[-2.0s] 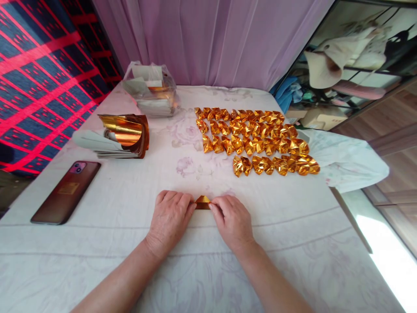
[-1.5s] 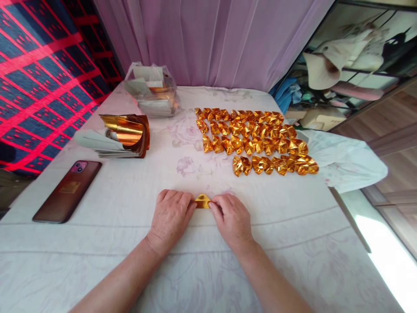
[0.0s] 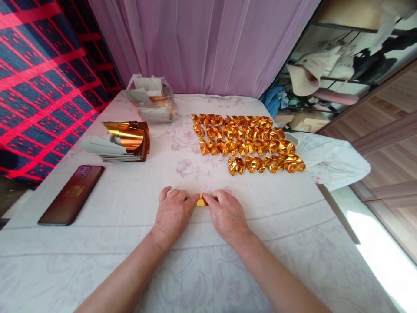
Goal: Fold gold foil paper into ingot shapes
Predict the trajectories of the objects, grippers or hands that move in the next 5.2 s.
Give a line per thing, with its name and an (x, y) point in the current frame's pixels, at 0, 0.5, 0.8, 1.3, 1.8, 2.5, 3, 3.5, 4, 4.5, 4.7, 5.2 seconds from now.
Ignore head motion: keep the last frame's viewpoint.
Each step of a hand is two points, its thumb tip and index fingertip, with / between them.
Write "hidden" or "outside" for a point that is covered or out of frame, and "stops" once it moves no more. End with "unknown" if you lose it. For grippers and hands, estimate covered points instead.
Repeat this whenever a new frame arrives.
left hand: (194, 201)/(198, 198) (192, 201)/(199, 197) (195, 201)/(199, 196) (197, 202)/(199, 196) (196, 201)/(199, 195) (202, 202)/(200, 197) (193, 201)/(200, 195) (187, 203)/(195, 199) (187, 204)/(193, 200) (190, 205)/(195, 204) (190, 204)/(194, 205) (187, 202)/(192, 202)
right hand: (210, 202)/(202, 195) (211, 202)/(202, 195) (212, 198)/(208, 199) (206, 201)/(207, 204) (216, 201)/(218, 206) (209, 201)/(207, 203) (209, 201)/(207, 204) (210, 202)/(208, 204) (212, 202)/(209, 203) (217, 202)/(213, 203) stops

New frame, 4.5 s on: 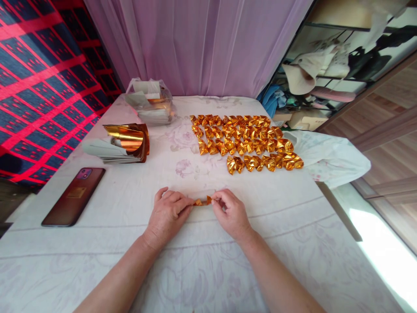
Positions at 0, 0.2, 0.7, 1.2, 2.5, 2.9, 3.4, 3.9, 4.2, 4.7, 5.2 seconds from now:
left hand: (190, 204)/(194, 204) (189, 204)/(194, 205) (187, 201)/(192, 201) (201, 218)/(199, 206) (194, 212)/(195, 206) (195, 215)/(195, 208) stops
right hand: (216, 201)/(212, 202) (218, 198)/(214, 200) (217, 202)/(213, 201) (219, 207)/(208, 199) (206, 209)/(203, 211) (205, 208)/(204, 208) stops

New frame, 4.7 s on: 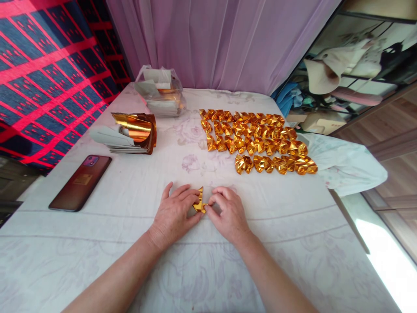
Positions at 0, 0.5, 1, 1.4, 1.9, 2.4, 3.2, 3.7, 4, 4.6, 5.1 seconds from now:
left hand: (200, 211)/(199, 204) (201, 211)/(199, 205) (201, 210)/(200, 204) (199, 211)/(200, 204) (200, 211)/(201, 203) (200, 212)/(200, 205) (200, 211)/(200, 205) (200, 212)/(200, 204) (198, 212)/(199, 206) (188, 211)/(205, 197) (186, 208)/(203, 196)
right hand: (209, 204)/(209, 206) (207, 205)/(209, 204) (209, 204)/(208, 203) (213, 202)/(208, 203) (206, 203)/(207, 202) (208, 200)/(208, 202) (208, 206)/(208, 201) (217, 200)/(209, 202) (228, 199)/(217, 197) (225, 200)/(214, 193) (223, 201)/(212, 194)

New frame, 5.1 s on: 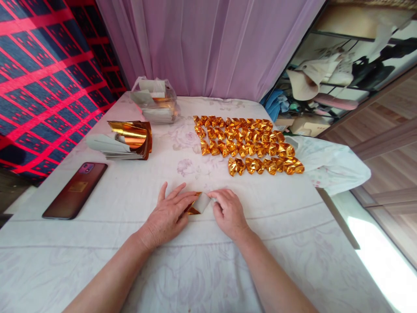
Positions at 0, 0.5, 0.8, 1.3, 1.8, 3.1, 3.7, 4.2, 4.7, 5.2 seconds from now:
left hand: (182, 211)/(198, 199) (176, 211)/(190, 211) (179, 211)/(189, 215) (182, 203)/(188, 207) (189, 211)/(191, 214) (192, 211)/(192, 213) (192, 211)/(192, 213) (192, 210)/(192, 213) stops
right hand: (218, 203)/(207, 197) (215, 204)/(205, 201) (210, 204)/(203, 204) (206, 209)/(199, 212) (206, 208)/(198, 207) (205, 205)/(201, 203) stops

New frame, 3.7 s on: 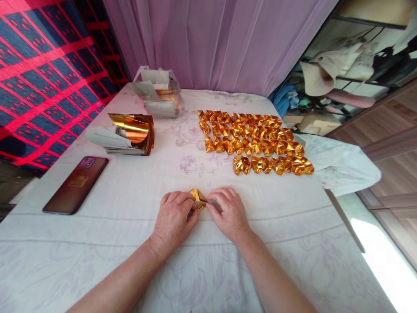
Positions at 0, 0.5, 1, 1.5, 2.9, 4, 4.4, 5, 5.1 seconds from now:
left hand: (194, 209)/(194, 212) (195, 209)/(195, 211) (194, 208)/(194, 211) (193, 208)/(196, 208) (196, 209)/(201, 206) (193, 214)/(199, 206) (188, 215)/(199, 205) (185, 215)/(200, 207) (184, 215)/(200, 206)
right hand: (209, 202)/(207, 201) (209, 202)/(206, 204) (209, 202)/(206, 203) (209, 202)/(206, 204) (205, 204)/(206, 202) (201, 208)/(206, 202) (199, 209)/(206, 202) (204, 205)/(206, 202) (202, 206)/(206, 202)

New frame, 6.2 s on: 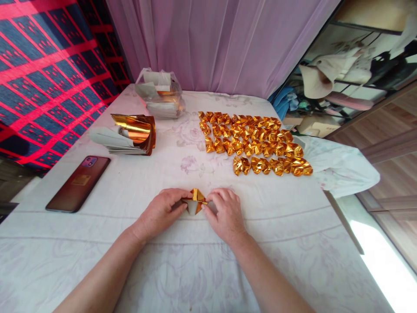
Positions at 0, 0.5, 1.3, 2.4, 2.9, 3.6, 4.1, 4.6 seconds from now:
left hand: (184, 203)/(194, 197) (190, 205)/(192, 205) (192, 211)/(194, 205) (189, 204)/(189, 202) (188, 200)/(185, 201) stops
right hand: (205, 204)/(206, 203) (203, 204)/(199, 201) (202, 210)/(198, 202) (203, 205)/(197, 202) (205, 202)/(204, 203) (207, 200)/(206, 202) (208, 198)/(207, 200) (209, 196)/(209, 200)

